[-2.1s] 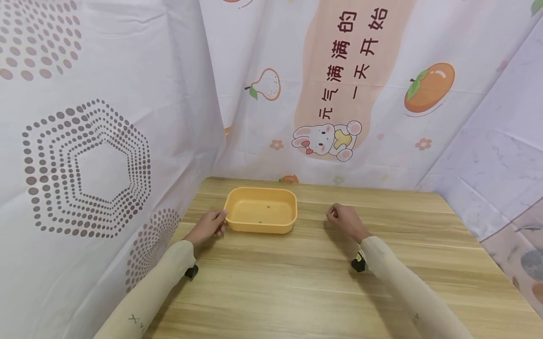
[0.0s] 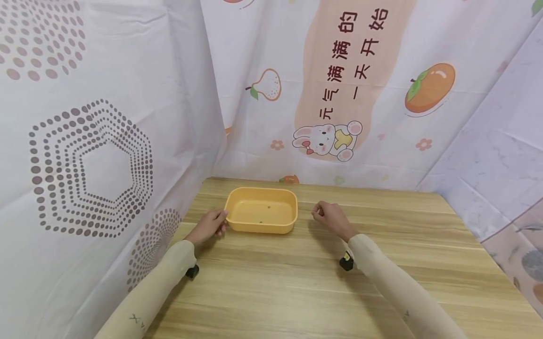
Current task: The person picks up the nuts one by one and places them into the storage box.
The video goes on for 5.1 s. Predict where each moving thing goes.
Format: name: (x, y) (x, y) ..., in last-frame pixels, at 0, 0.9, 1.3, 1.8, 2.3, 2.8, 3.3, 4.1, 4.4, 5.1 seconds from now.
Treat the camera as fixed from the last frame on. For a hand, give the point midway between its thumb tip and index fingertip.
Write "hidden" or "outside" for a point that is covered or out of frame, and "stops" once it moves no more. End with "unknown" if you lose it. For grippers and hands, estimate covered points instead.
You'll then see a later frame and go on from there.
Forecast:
small metal nut: (313, 217) (305, 215) (301, 213) (297, 212) (295, 212) (295, 212) hidden hidden hidden hidden
right hand: (313, 215) (304, 214) (300, 213) (296, 214) (293, 214) (293, 214) (297, 214) (321, 214) (328, 214) (342, 214)

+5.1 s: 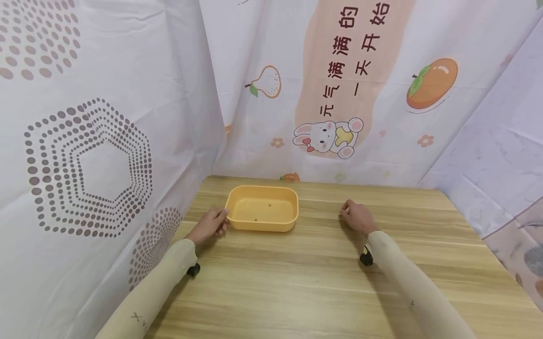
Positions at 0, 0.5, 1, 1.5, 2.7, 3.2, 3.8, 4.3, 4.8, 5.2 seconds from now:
small metal nut: hidden hidden (342, 214) (344, 215) (343, 214) (338, 213) (333, 213) (329, 213) (325, 211) (321, 211)
right hand: (343, 212) (345, 214) (344, 217) (346, 220) (344, 216) (340, 214) (334, 213) (329, 212) (325, 211) (321, 211)

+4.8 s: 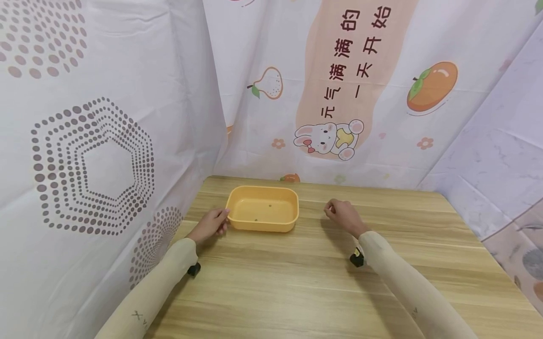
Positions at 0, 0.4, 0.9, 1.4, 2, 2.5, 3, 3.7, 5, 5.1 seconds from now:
small metal nut: (325, 212) (321, 212) (316, 210) (312, 211) (308, 211) (303, 210) (299, 209) (294, 210) hidden hidden
right hand: (325, 212) (321, 211) (316, 210) (312, 211) (306, 212) (302, 210) (297, 211) (293, 212) (302, 213) (305, 213)

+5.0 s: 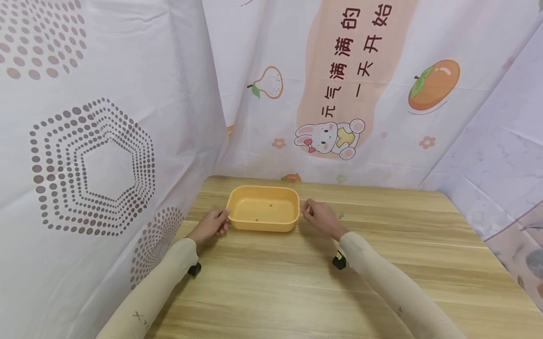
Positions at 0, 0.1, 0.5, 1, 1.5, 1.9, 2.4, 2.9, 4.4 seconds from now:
right hand: (302, 213) (305, 213) (317, 215) (327, 215) (337, 217) (343, 218) (342, 217) (345, 220) (346, 221)

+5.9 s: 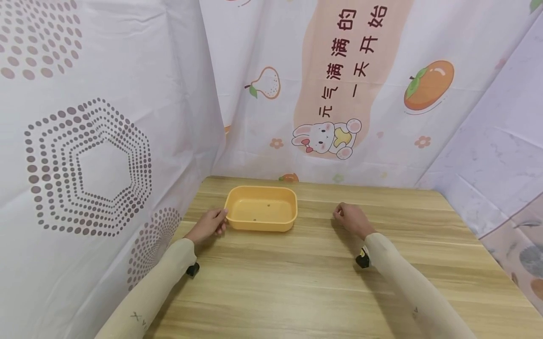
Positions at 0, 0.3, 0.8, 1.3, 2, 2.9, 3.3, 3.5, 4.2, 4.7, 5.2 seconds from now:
small metal nut: (334, 215) (331, 214) (326, 212) (321, 211) (315, 210) (307, 209) (304, 208) (302, 207) (298, 207) stops
right hand: (335, 216) (333, 215) (327, 213) (321, 213) (315, 212) (307, 211) (303, 209) (301, 209) (297, 209) stops

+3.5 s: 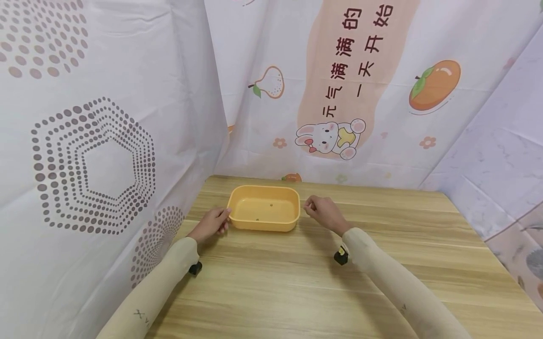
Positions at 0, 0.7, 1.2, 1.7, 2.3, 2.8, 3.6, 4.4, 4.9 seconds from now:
small metal nut: (305, 207) (301, 207) (299, 208) (297, 209) (250, 217) stops
right hand: (303, 209) (299, 209) (298, 212) (296, 212) (298, 211) (307, 213) (325, 216) (338, 219) (341, 220)

